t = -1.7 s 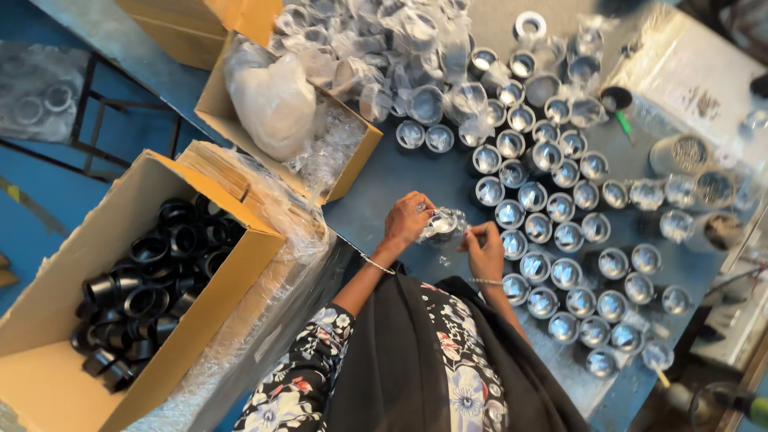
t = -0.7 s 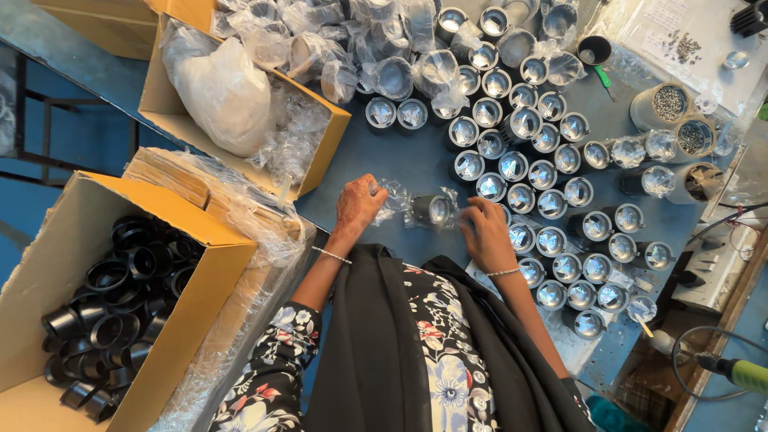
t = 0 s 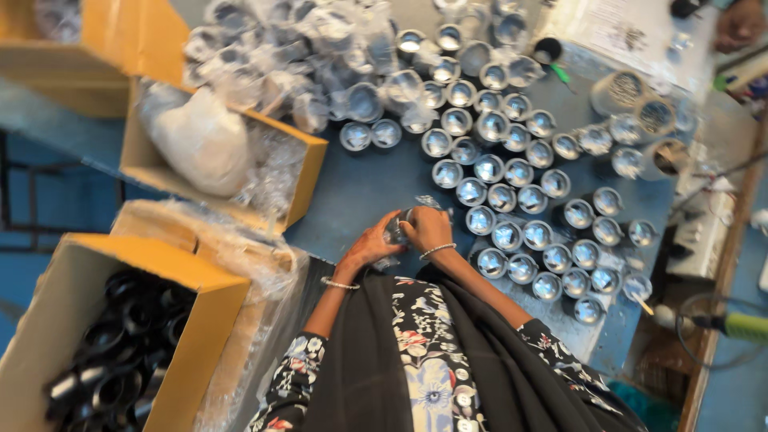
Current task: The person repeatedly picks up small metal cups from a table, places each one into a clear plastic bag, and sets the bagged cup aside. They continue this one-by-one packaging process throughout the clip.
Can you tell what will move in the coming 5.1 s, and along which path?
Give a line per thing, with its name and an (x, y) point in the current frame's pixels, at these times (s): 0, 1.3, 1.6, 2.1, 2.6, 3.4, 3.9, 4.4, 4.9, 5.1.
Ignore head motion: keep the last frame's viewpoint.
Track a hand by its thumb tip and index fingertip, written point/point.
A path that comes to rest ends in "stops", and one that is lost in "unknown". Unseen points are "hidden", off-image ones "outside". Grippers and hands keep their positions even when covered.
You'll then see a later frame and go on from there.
black metal cup with shiny reflector: (402, 228) (558, 115) (569, 112) stops
black metal cup with shiny reflector: (624, 162) (624, 162) (624, 162) (624, 162) (651, 157) (403, 220) (402, 225) (411, 223) (413, 221) (411, 211)
clear plastic bags: (386, 252) (349, 199) (354, 209) (358, 207) (360, 226) (381, 246) (391, 249) (400, 250) (396, 237) (397, 233)
left hand: (404, 249)/(398, 208) (352, 206)/(345, 199) (364, 206)/(364, 177) (349, 180)/(366, 166) (367, 201)/(372, 203) (387, 225)/(385, 219) (395, 232)/(396, 221) (409, 232)/(405, 226) (403, 214)/(400, 214) (403, 211)/(397, 213)
right hand: (400, 225)/(413, 221) (547, 121)/(551, 115) (620, 182)/(619, 174) (602, 182)/(657, 166) (628, 141)/(672, 141) (409, 230)/(416, 211) (416, 232)/(412, 225) (419, 224)/(419, 222) (434, 219)/(433, 221) (437, 208)/(439, 205)

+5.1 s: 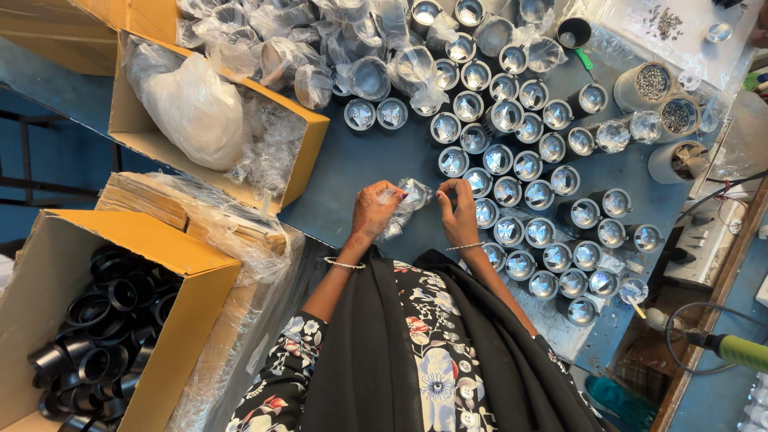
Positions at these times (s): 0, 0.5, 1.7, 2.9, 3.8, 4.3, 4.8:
black metal cup with shiny reflector: (414, 194) (404, 188) (410, 186) (394, 188) (379, 182) (370, 181) (379, 189)
clear plastic bags: (397, 216) (391, 213) (401, 204) (379, 206) (345, 181) (340, 180) (331, 178)
left hand: (405, 194)/(399, 195) (398, 197)/(391, 199) (406, 195)/(408, 179) (388, 188)/(377, 185) (350, 176)/(337, 163) (350, 168)/(337, 162) (340, 158)/(332, 164)
right hand: (441, 193)/(444, 190) (416, 194)/(417, 185) (414, 198)/(421, 186) (398, 188)/(404, 188) (400, 178)/(405, 175) (381, 189)/(385, 182) (390, 211)/(383, 198)

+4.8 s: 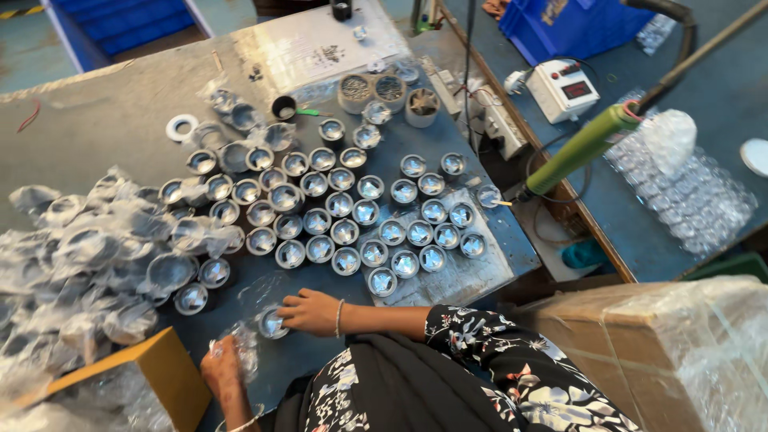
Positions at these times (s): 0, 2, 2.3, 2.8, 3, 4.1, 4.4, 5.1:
black metal cup with shiny reflector: (274, 323) hidden hidden hidden hidden (385, 154) stops
black metal cup with shiny reflector: (376, 114) hidden (317, 257) (299, 307) (306, 298) (287, 313) (297, 315) (290, 308)
clear plastic bags: (241, 352) (298, 324) (308, 330) (324, 339) (334, 332) (316, 319) stops
left hand: (231, 332)/(233, 341) (268, 313)/(267, 321) (283, 302)/(282, 308) (306, 314)/(297, 303) (314, 302)/(306, 295) (292, 312)/(281, 306) (296, 309)/(291, 307) (290, 308)/(281, 309)

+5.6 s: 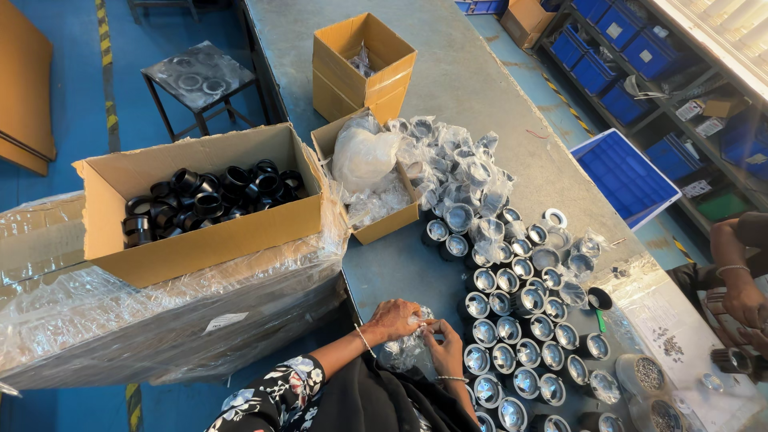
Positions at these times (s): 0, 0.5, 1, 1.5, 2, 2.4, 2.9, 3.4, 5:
black metal cup with shiny reflector: (421, 319) (419, 319) (416, 320) (396, 291) (406, 300) (413, 305) (416, 309) (415, 314) hidden
clear plastic bags: (404, 348) (403, 347) (398, 346) (410, 315) (399, 328) (402, 333) (402, 334) (398, 333) (375, 325)
left hand: (422, 323)/(419, 317) (417, 322)/(414, 321) (416, 327)/(411, 315) (403, 294)/(396, 284) (400, 316)/(397, 304) (402, 317)/(400, 304) (404, 314)/(398, 303) (404, 312)/(399, 300) (355, 311)/(359, 315)
right hand: (425, 328)/(426, 333) (421, 336)/(418, 328) (429, 334)/(428, 325) (453, 332)/(456, 330) (417, 300)/(418, 295) (420, 301)/(428, 304) (423, 306)/(424, 315) (417, 311)/(423, 312) (620, 409)/(622, 408)

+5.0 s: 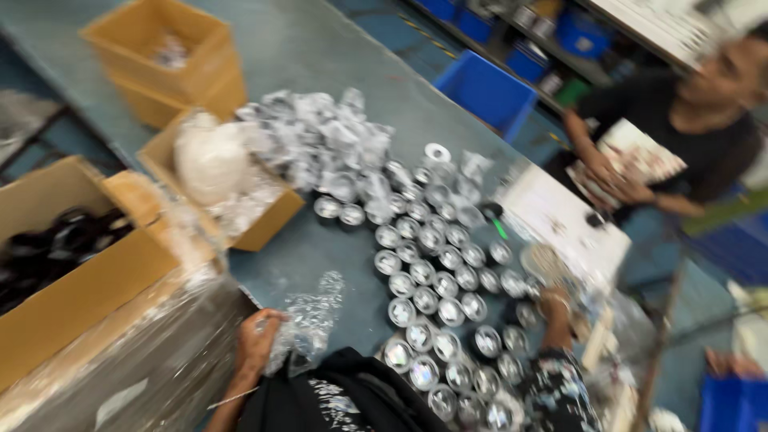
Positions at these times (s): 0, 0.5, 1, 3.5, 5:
black metal cup with shiny reflector: (514, 283) (507, 279) hidden hidden (324, 279)
clear plastic bags: (306, 322) (318, 299) (331, 306) hidden (328, 309)
left hand: (279, 317)/(286, 319) (292, 295)/(294, 299) (322, 291)/(308, 284) (337, 285)/(333, 282) (334, 288)/(333, 287)
right hand: (537, 293)/(539, 291) (504, 294)/(499, 260) (446, 261)/(451, 232) (325, 275)/(325, 268) (346, 290)/(348, 291)

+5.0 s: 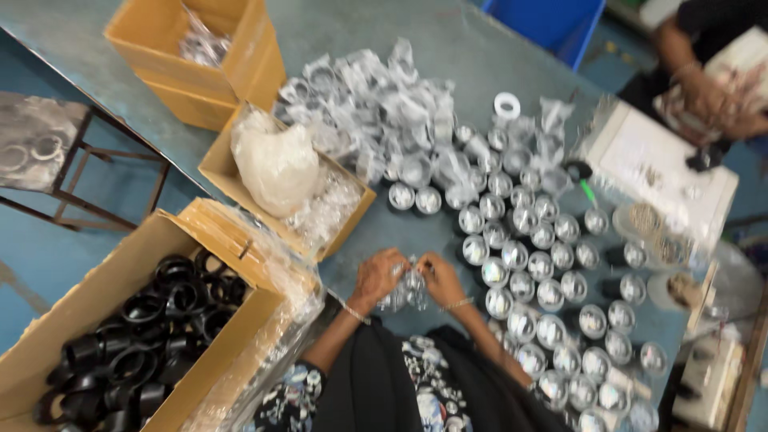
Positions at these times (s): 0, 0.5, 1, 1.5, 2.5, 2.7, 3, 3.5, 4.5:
black metal cup with shiny reflector: (410, 274) (416, 262) (420, 260) (420, 258) hidden hidden hidden hidden hidden
clear plastic bags: (404, 290) (409, 278) (401, 281) (409, 294) (426, 278) (428, 276) (421, 285) (411, 285) (410, 282)
left hand: (407, 269)/(406, 268) (397, 247)/(398, 242) (389, 245)/(384, 241) (404, 262)/(400, 248) (405, 262)/(404, 257) (404, 260)/(403, 256) (399, 267)/(398, 260) (391, 266)/(392, 261) (399, 257)/(403, 255)
right hand: (419, 269)/(420, 269) (440, 270)/(441, 269) (469, 268)/(472, 263) (424, 263)/(434, 258) (652, 235)/(656, 245) (660, 233)/(666, 244) (653, 252)/(661, 258) (640, 251)/(642, 260) (437, 273)/(444, 241)

